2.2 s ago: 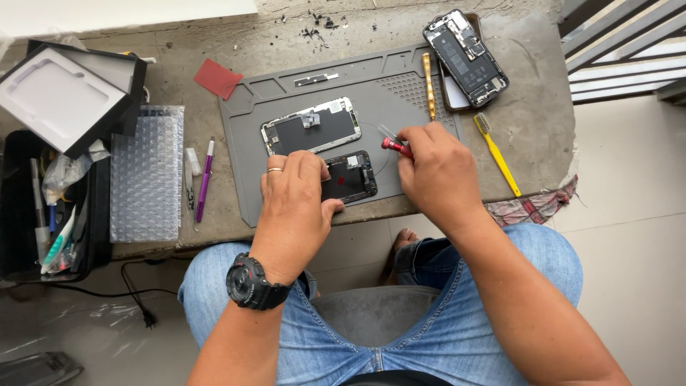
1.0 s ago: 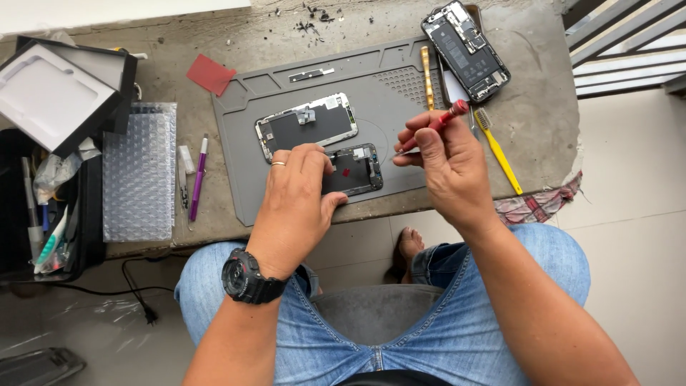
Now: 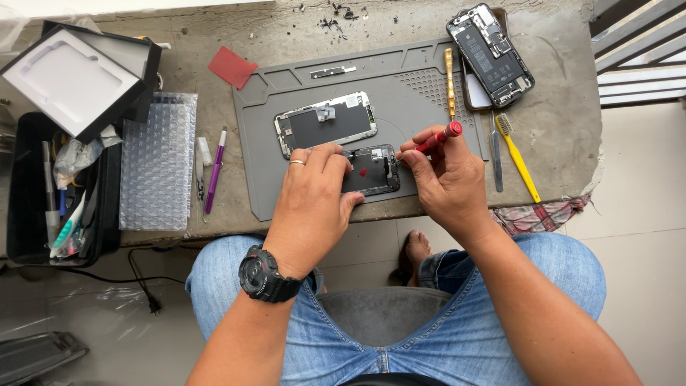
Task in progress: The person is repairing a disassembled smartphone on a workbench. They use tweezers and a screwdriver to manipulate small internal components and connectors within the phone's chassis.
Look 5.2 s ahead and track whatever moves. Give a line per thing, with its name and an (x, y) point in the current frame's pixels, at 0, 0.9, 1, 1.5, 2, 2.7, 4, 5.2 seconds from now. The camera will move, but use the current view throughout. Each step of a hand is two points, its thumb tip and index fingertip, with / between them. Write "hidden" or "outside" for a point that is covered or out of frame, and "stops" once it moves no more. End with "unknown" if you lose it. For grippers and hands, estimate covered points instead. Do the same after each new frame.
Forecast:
red precision screwdriver: (431, 143) (413, 148) (410, 149) (409, 150) (410, 148) (417, 141) (427, 133) (427, 134)
metal tweezers: (496, 153) (496, 153) (496, 153) (496, 153) (496, 153) (496, 153) (496, 153) (487, 132)
left hand: (356, 197)/(345, 177) (356, 196)/(345, 176) (356, 196)/(345, 177) (355, 194)/(345, 175) (356, 194)/(344, 175) (357, 193)/(346, 172) (356, 192)/(345, 172) (351, 199)/(333, 185)
right hand: (411, 150)/(419, 142) (400, 153)/(441, 104) (399, 156)/(420, 116) (401, 155)/(407, 124) (399, 151)/(409, 118) (404, 148)/(435, 100) (408, 147)/(415, 126) (481, 137)/(490, 128)

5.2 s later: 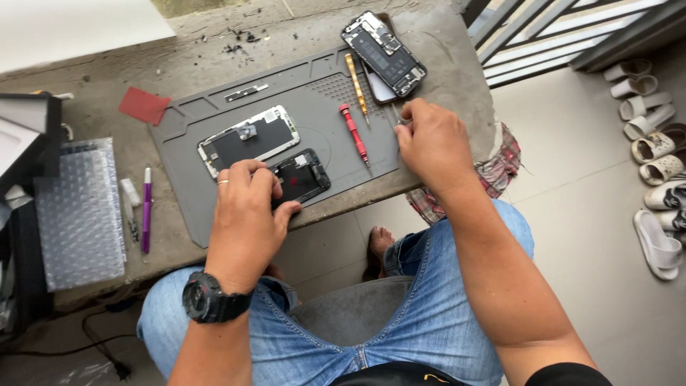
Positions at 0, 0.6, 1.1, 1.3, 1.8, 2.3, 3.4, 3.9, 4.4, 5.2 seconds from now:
metal tweezers: (400, 121) (339, 157) (338, 158) (338, 158) (339, 158) (337, 159) (359, 87) (352, 87) (350, 80) (368, 122)
right hand: (401, 127)/(406, 118) (347, 148)/(340, 155) (346, 146)/(346, 158) (346, 148)/(346, 159) (345, 147)/(346, 159) (343, 148)/(345, 161) (368, 90)/(363, 89) (363, 92)/(359, 90) (361, 84)/(356, 82) (374, 127)/(373, 121)

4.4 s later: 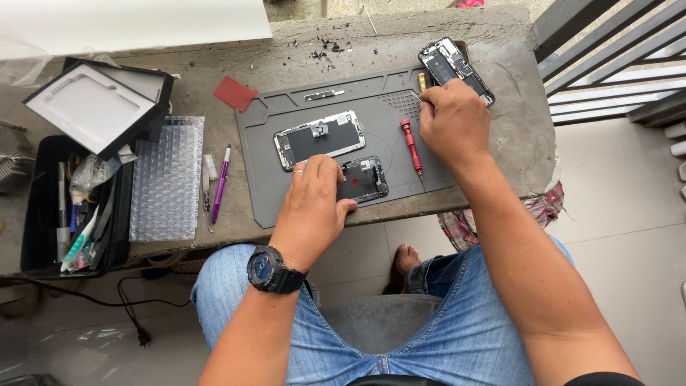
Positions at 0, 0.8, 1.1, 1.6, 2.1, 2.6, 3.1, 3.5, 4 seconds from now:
red precision screwdriver: (413, 151) (413, 151) (413, 151) (417, 148) (421, 153) (429, 149) (440, 147) (438, 146) (406, 165)
metal tweezers: (420, 98) (430, 139) (429, 139) (425, 138) stops
left hand: (352, 208)/(337, 188) (353, 207)/(337, 187) (353, 205)/(336, 185) (351, 203)/(337, 184) (352, 202)/(339, 184) (349, 211)/(340, 176) (353, 202)/(341, 170) (352, 202)/(340, 170) (342, 202)/(335, 167)
right hand: (429, 103)/(424, 100) (435, 144)/(435, 138) (418, 144)/(423, 142) (415, 147)/(413, 118) (414, 154)/(441, 112) (409, 148)/(444, 114) (420, 148)/(454, 111) (418, 149)/(452, 111) (397, 167)/(422, 130)

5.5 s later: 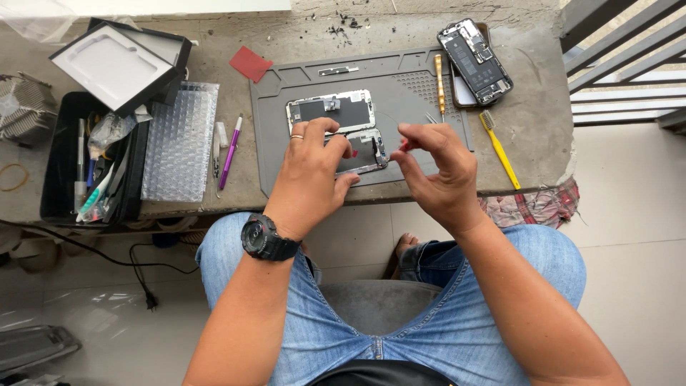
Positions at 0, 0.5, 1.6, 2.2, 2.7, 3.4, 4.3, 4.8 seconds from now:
red precision screwdriver: (406, 145) (399, 142) (366, 149) (355, 142) (350, 139) (345, 142) (344, 141) (350, 136)
metal tweezers: (432, 120) hidden (419, 165) (423, 149) (423, 149) (434, 72) (447, 95) (426, 140)
left hand: (351, 178)/(344, 159) (400, 157)/(399, 123) (397, 147)/(367, 156) (389, 136)/(363, 144) (385, 136)/(359, 144) (377, 139)/(359, 141) (372, 135)/(355, 128) (371, 143)/(360, 140)
right hand: (397, 150)/(405, 124) (403, 144)/(403, 120) (410, 169)/(406, 161) (401, 157)/(401, 150) (399, 146)/(402, 143) (428, 76)/(437, 75) (427, 102)/(431, 87) (422, 145)/(419, 130)

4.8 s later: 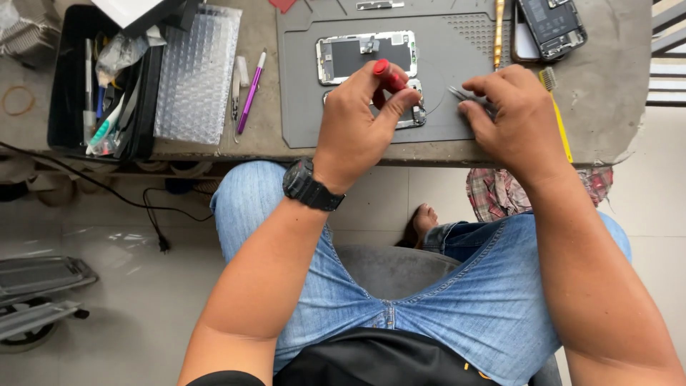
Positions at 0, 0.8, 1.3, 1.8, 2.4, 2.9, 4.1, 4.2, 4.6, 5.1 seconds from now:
red precision screwdriver: (394, 83) (454, 85) (443, 92) (442, 92) (431, 102) (435, 101) (437, 101) (439, 101) (442, 94) (443, 96)
left hand: (418, 93)/(405, 88) (391, 112)/(389, 117) (384, 125)/(382, 122) (385, 125)/(382, 121) (386, 124)/(382, 121) (385, 124)/(382, 121) (396, 121)/(409, 120) (398, 121)/(409, 122) (395, 119)/(410, 115) (393, 124)/(391, 123)
right hand: (468, 104)/(467, 86) (441, 107)/(512, 30) (429, 112)/(462, 51) (426, 113)/(458, 53) (423, 111)/(431, 82) (425, 110)/(437, 78) (437, 109)/(445, 65) (422, 110)/(441, 72) (431, 106)/(454, 57) (427, 104)/(453, 61)

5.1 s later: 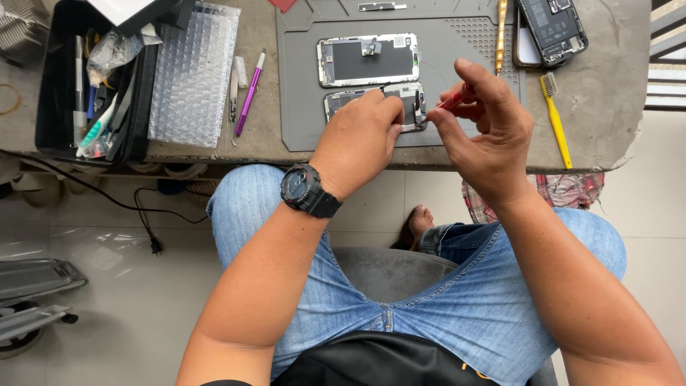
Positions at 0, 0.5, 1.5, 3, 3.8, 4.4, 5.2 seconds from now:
red precision screwdriver: (450, 101) (451, 100) (487, 83) (497, 102) (536, 130) stops
tiny metal bracket: hidden hidden (421, 115) hidden (426, 100) (428, 101) (428, 88)
left hand: (396, 127)/(394, 126) (395, 127)/(393, 126) (423, 123)/(423, 118) (409, 102)/(419, 102) (412, 87)/(421, 91) (412, 88)/(422, 91) (425, 84)/(430, 94)
right hand: (432, 109)/(462, 66) (438, 110)/(465, 59) (479, 79)/(526, 35) (497, 103)/(503, 87) (438, 95)/(432, 94) (439, 94)/(434, 92) (438, 82)/(433, 86)

